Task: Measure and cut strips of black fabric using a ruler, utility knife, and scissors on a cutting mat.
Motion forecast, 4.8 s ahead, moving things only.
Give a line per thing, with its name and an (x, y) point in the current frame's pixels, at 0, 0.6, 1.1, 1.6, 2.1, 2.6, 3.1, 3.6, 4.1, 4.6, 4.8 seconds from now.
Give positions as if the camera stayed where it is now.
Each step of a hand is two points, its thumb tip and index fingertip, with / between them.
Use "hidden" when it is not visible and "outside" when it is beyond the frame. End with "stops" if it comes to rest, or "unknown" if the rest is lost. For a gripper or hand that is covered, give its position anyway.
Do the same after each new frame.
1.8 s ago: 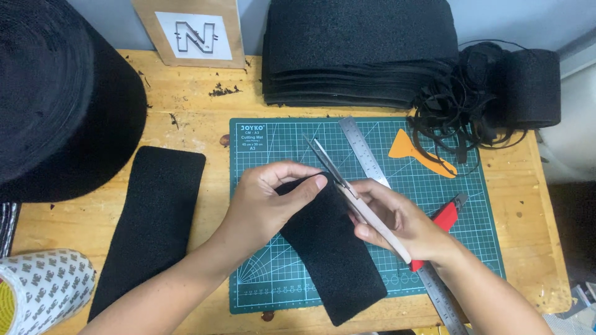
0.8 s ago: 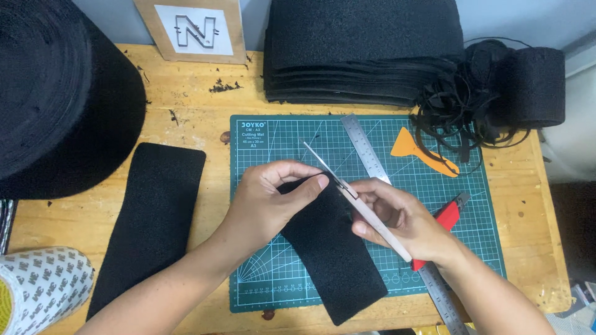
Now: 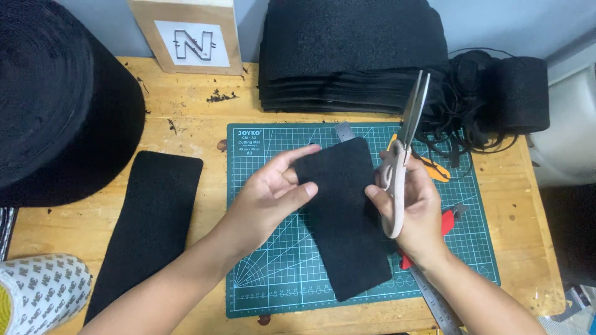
black fabric strip: (345, 219) (324, 226) (300, 242) (288, 249) (290, 247) (292, 250) stops
scissors with pale pink handles: (402, 154) (404, 157) (389, 169) (362, 194) (352, 206) (351, 209) (350, 210) (349, 208) (350, 204) (357, 209) (354, 210)
left hand: (316, 182)/(324, 152) (305, 175)/(317, 157) (314, 184)/(322, 173) (317, 185)/(326, 186) (320, 188)/(325, 196) (321, 192)/(327, 196) (321, 192)/(327, 195) (321, 191)/(327, 196) (319, 186)/(329, 191) (321, 190)/(332, 192) (322, 191)/(333, 194)
right hand: (366, 189)/(384, 161) (372, 189)/(383, 158) (364, 202)/(375, 170) (356, 233)/(347, 197) (354, 242)/(339, 204) (352, 244)/(336, 207) (350, 243)/(335, 208) (348, 240)/(333, 206) (351, 235)/(338, 209) (358, 240)/(340, 208) (356, 242)/(337, 209)

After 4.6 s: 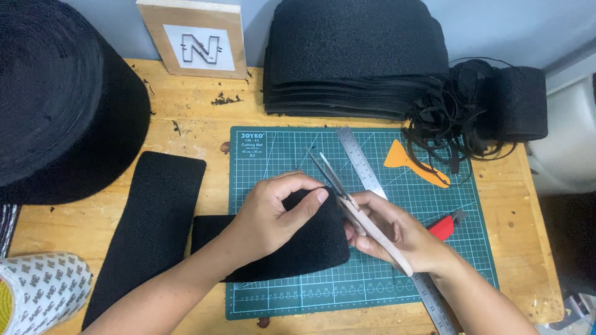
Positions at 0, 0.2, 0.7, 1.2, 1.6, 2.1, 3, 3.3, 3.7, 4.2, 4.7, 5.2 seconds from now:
black fabric strip: (293, 252) (293, 253) (291, 254) (291, 252) (290, 252) (286, 256) (272, 246) (271, 246) (270, 248) stops
scissors with pale pink handles: (357, 212) (355, 213) (353, 212) (364, 194) (370, 188) (367, 192) (360, 203) (354, 210) (351, 213) stops
left hand: (322, 192)/(333, 194) (323, 193)/(334, 196) (323, 193)/(332, 196) (320, 191)/(332, 192) (331, 203)/(333, 191) (338, 222)/(339, 200) (321, 191)/(322, 189) stops
right hand: (358, 242)/(340, 211) (356, 245)/(337, 212) (351, 243)/(335, 206) (357, 229)/(347, 199) (351, 228)/(351, 192) (346, 227)/(349, 191) (359, 235)/(347, 203) (354, 241)/(340, 206) (351, 245)/(336, 207) (349, 246)/(334, 207) (346, 246)/(333, 207) (344, 242)/(334, 207)

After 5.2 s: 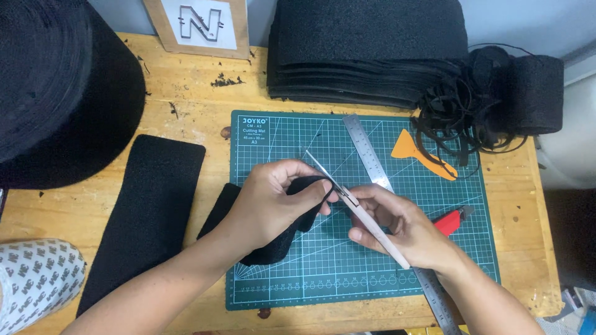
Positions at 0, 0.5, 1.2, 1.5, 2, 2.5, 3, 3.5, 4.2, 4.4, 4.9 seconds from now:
black fabric strip: (274, 244) (285, 238) (348, 195) (350, 162) (306, 184) (338, 225) (341, 229) (334, 243) (305, 246) (295, 245) (296, 246)
scissors with pale pink handles: (354, 205) (370, 183) (455, 141) (479, 126) (414, 163) (382, 178) (383, 173) (373, 176) (364, 181) (367, 186) (355, 197)
left hand: (330, 186)/(333, 183) (331, 183)/(336, 180) (323, 192)/(315, 182) (282, 145)/(275, 140) (295, 144)/(296, 135) (323, 183)/(332, 173) (335, 184)/(338, 176) (341, 188)/(346, 175) (322, 169)/(324, 161) (319, 166)/(322, 157) (321, 172)/(322, 165)
right hand: (350, 235)/(340, 199) (361, 218)/(357, 185) (406, 175)/(434, 149) (432, 161)/(464, 137) (401, 196)/(403, 157) (358, 211)/(365, 172) (355, 200)/(371, 159) (351, 204)/(364, 172) (346, 214)/(349, 178) (358, 217)/(352, 181) (352, 230)/(339, 193)

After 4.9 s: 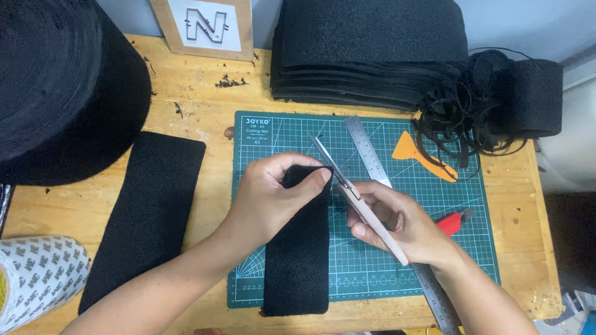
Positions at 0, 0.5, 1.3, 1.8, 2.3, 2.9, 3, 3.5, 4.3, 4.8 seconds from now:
black fabric strip: (298, 244) (298, 244) (298, 246) (297, 247) (296, 249) (303, 245) (310, 244) (317, 246) stops
left hand: (323, 171)/(324, 164) (327, 173)/(326, 169) (329, 174)/(327, 171) (330, 178)/(327, 173) (332, 180)/(330, 177) (326, 173)/(329, 168) stops
right hand: (353, 230)/(340, 193) (350, 233)/(339, 194) (348, 232)/(337, 197) (347, 231)/(336, 198) (345, 233)/(334, 198) (357, 224)/(347, 198) (353, 226)/(344, 199) (345, 231)/(336, 197) stops

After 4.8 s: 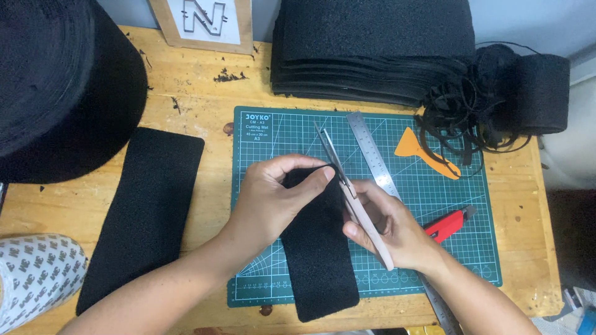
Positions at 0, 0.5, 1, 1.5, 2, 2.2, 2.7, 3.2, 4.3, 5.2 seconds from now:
black fabric strip: (318, 246) (316, 244) (297, 249) (289, 259) (286, 259) (286, 259) (283, 260) (290, 256) stops
scissors with pale pink handles: (350, 194) (349, 191) (369, 197) (363, 206) (363, 207) (362, 208) (361, 206) (375, 194) (366, 211) (360, 207)
left hand: (327, 170)/(329, 161) (327, 167)/(328, 159) (335, 181)/(337, 175) (341, 192)/(342, 185) (339, 194)/(340, 193) (339, 193)/(340, 194) (337, 193)/(338, 193) (333, 191)/(338, 182) (336, 196)/(336, 191) (333, 194)/(335, 189)
right hand: (344, 226)/(336, 192) (342, 222)/(337, 193) (369, 231)/(353, 199) (364, 244)/(347, 208) (366, 242)/(350, 206) (367, 242)/(351, 206) (367, 237)/(353, 203) (372, 226)/(365, 182) (369, 243)/(351, 207) (362, 240)/(350, 208)

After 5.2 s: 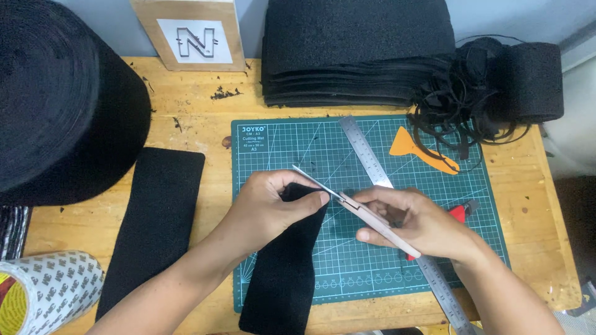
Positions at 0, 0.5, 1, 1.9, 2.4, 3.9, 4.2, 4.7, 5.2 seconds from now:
black fabric strip: (285, 262) (288, 257) (296, 246) (290, 253) (288, 256) (278, 255) (282, 252) (283, 253) (277, 258)
scissors with pale pink handles: (354, 207) (371, 196) (375, 179) (357, 197) (354, 203) (367, 191) (361, 195) (361, 199) (360, 205)
left hand: (323, 196)/(326, 191) (319, 193)/(323, 186) (318, 180)/(314, 159) (318, 183)/(321, 174) (322, 190)/(324, 181) (320, 193)/(324, 182) (329, 201)/(333, 184) (329, 205)/(332, 189) (327, 197)/(330, 187)
right hand: (358, 240)/(345, 209) (369, 228)/(353, 191) (367, 214)/(360, 183) (354, 234)/(341, 201) (357, 236)/(340, 201) (362, 225)/(359, 176) (363, 219)/(361, 171) (362, 225)/(359, 178) (362, 237)/(350, 196)

